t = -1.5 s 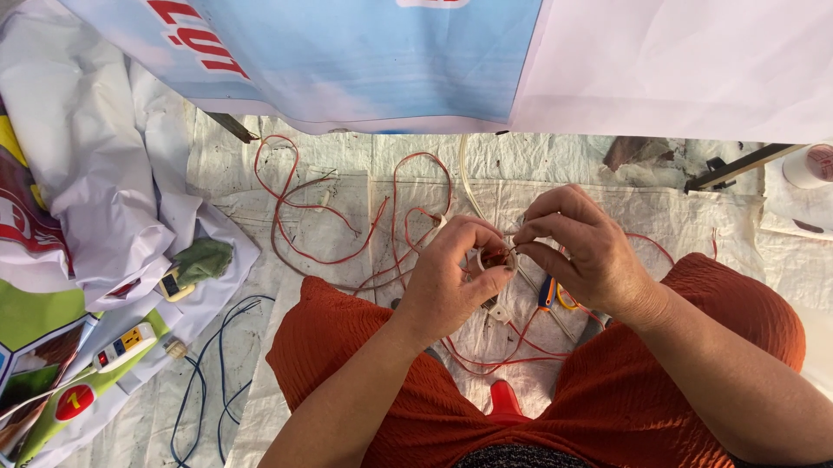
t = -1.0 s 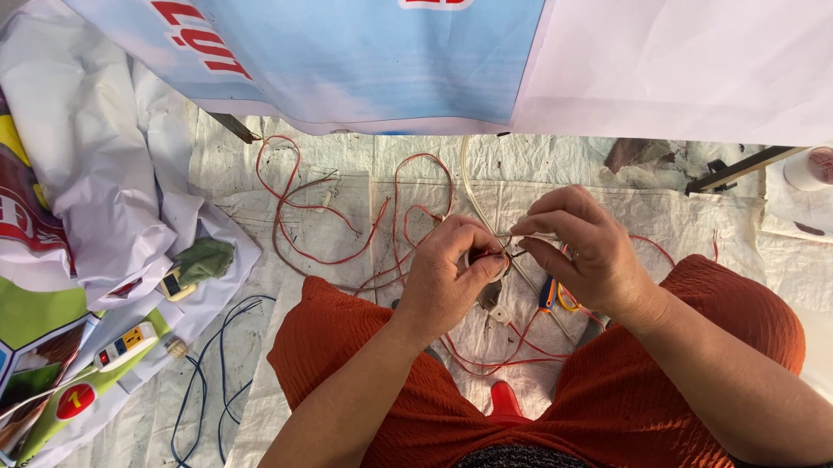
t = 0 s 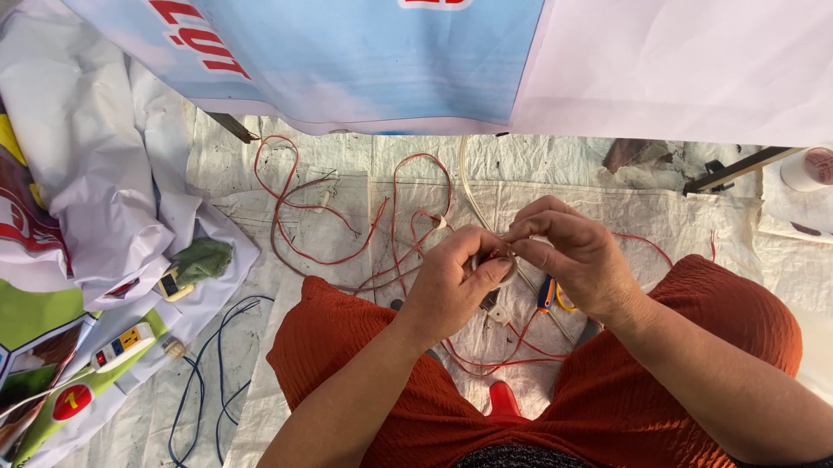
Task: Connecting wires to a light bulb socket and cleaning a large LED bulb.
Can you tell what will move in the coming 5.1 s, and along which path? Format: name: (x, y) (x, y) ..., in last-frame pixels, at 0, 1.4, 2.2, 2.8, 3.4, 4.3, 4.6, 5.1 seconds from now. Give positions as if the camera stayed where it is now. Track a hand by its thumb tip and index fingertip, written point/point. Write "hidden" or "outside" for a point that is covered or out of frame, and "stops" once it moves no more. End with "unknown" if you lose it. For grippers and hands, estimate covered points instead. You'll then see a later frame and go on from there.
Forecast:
left hand: (508, 263)/(506, 261) (498, 264)/(493, 263) (494, 258)/(490, 254) (496, 258)/(495, 257) (488, 258)/(487, 254) (520, 292)/(505, 234) (509, 269)/(497, 220) (505, 269)/(504, 232)
right hand: (510, 245)/(509, 243) (504, 243)/(502, 248) (496, 254)/(501, 245) (498, 253)/(507, 251) (516, 238)/(508, 234) (513, 239)/(519, 239) (515, 234)/(530, 236) (550, 218)/(533, 221)

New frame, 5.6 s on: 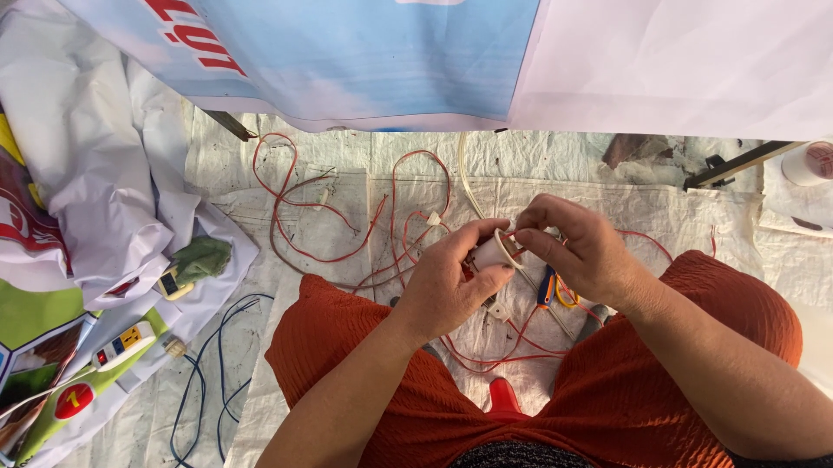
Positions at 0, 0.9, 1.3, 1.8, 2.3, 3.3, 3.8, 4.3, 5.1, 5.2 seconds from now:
white light bulb socket: (493, 252) (491, 257) (489, 257) (489, 255) (481, 248) (509, 242) (541, 230) (519, 243) (691, 143) (710, 132)
red electrical wire: (471, 360) (471, 359) (470, 359) (470, 359) (467, 361) (464, 360) (486, 234) (474, 243) (543, 194) (547, 188)
left hand: (507, 274)/(505, 230) (511, 276)/(507, 238) (507, 275)/(507, 237) (508, 272)/(505, 234) (500, 261)/(497, 228) (493, 257)/(499, 221) (480, 254)/(494, 230) (499, 268)/(491, 220) (463, 264)/(454, 224) (464, 254)/(449, 211)
right hand: (520, 235)/(518, 239) (515, 243)/(522, 236) (518, 239)/(521, 236) (521, 237)/(518, 231) (514, 246)/(519, 236) (499, 269)/(506, 214) (529, 264)/(535, 209) (508, 260)/(515, 210) unknown

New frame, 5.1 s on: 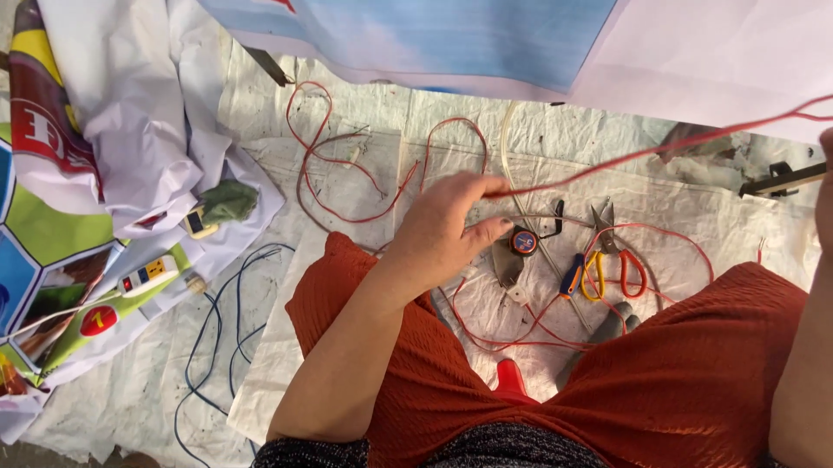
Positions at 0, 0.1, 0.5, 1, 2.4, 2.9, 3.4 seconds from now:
white light bulb socket: (785, 124) (809, 114) (757, 110) outside (805, 105) (722, 99) (808, 92)
red electrical wire: (612, 162) (607, 159) (548, 152) (552, 149) outside outside (480, 244)
white socket screw cap: hidden hidden hidden hidden (823, 111) (821, 96) (820, 88)
left hand: (507, 230)/(503, 186) (508, 220)/(498, 172) (474, 221)/(454, 216) (439, 262)/(433, 264) unknown

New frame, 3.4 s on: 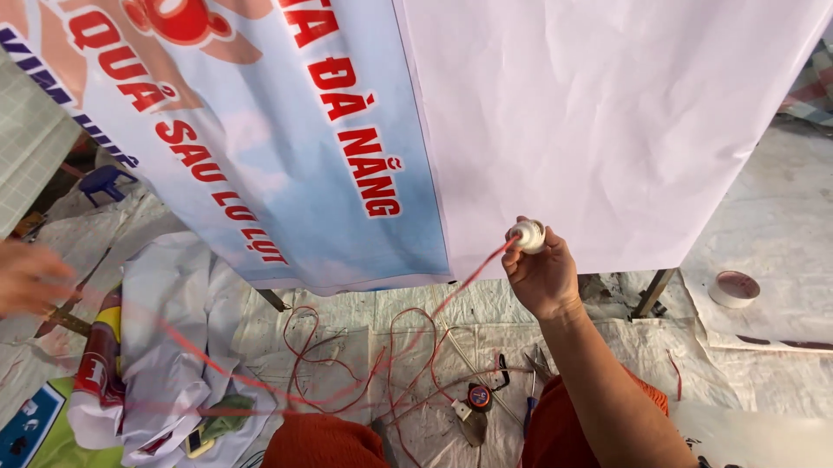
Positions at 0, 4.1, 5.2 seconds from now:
white light bulb socket: (532, 238) (558, 278) (444, 281)
red electrical wire: (391, 351) (399, 322) (398, 353)
white socket screw cap: (522, 237) (484, 292) (437, 294)
left hand: (77, 286)/(85, 293) (486, 315)/(492, 274) (445, 311)/(453, 285)
right hand: (548, 229)/(525, 221) (560, 274)/(558, 255) (444, 284)/(439, 263)

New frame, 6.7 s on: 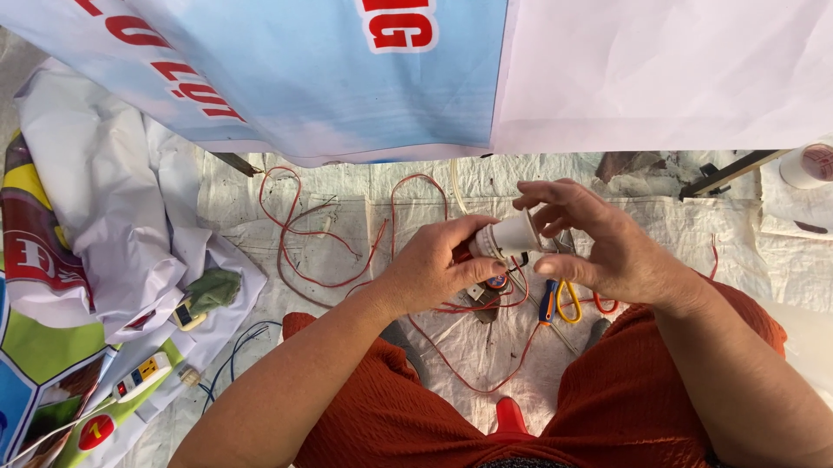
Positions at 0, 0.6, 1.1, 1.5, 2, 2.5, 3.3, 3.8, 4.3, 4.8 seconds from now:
white light bulb socket: (514, 234) (512, 240) (523, 219) (515, 226) (516, 227) (514, 228) (515, 233) (511, 234) (509, 240) (512, 234)
white socket screw cap: (485, 242) (486, 244) (489, 224) (484, 230) (483, 231) (486, 235) (487, 241) stops
left hand: (501, 269)/(498, 231) (495, 265)/(495, 211) (484, 242)/(494, 219) (488, 248)/(486, 224) (491, 251)/(480, 214) (484, 242)/(491, 231) (494, 261)/(498, 242) (500, 270)/(479, 231) (499, 274)/(485, 239) (502, 269)/(487, 242)
right hand: (530, 270)/(521, 192) (526, 261)/(526, 231) (542, 227)/(535, 204) (527, 244)/(525, 204) (532, 241)/(530, 213) (525, 262)/(522, 202) (522, 262)/(524, 204) (526, 265)/(526, 210) (521, 262)/(512, 212) (523, 265)/(509, 205)

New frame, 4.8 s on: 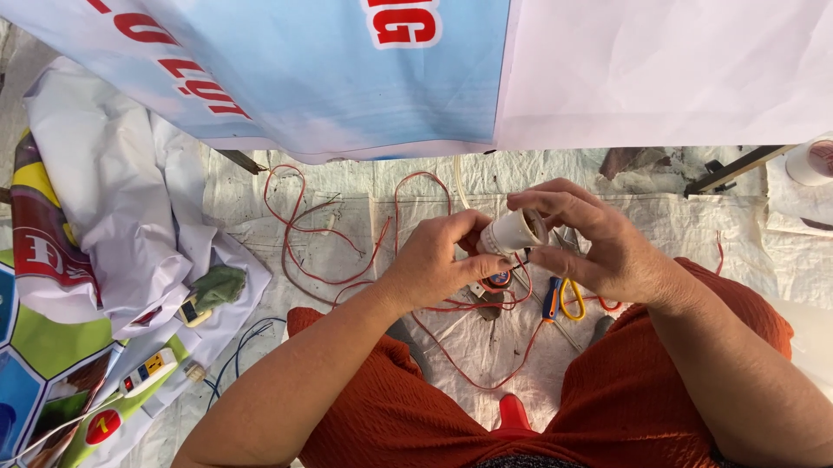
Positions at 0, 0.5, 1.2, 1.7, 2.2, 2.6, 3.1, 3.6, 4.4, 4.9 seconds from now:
white light bulb socket: (517, 230) (517, 241) (524, 225) (525, 225) (520, 232) (522, 239) (497, 251) (502, 240) (530, 224) (524, 222)
left hand: (506, 264)/(492, 238) (508, 274)/(491, 239) (496, 243)/(503, 228) (499, 248)/(503, 225) (499, 260)/(500, 247) (504, 274)/(497, 239) (498, 262)/(505, 226) (487, 255)/(502, 217) (483, 234)/(496, 239) (478, 227)/(485, 232)
right hand: (527, 260)/(514, 201) (522, 263)/(535, 213) (531, 256)/(528, 195) (529, 256)/(528, 194) (529, 265)/(524, 205) (528, 277)/(527, 208) (517, 287)/(509, 220) (503, 281)/(507, 211) (522, 249)/(533, 189) (518, 243)/(528, 189)

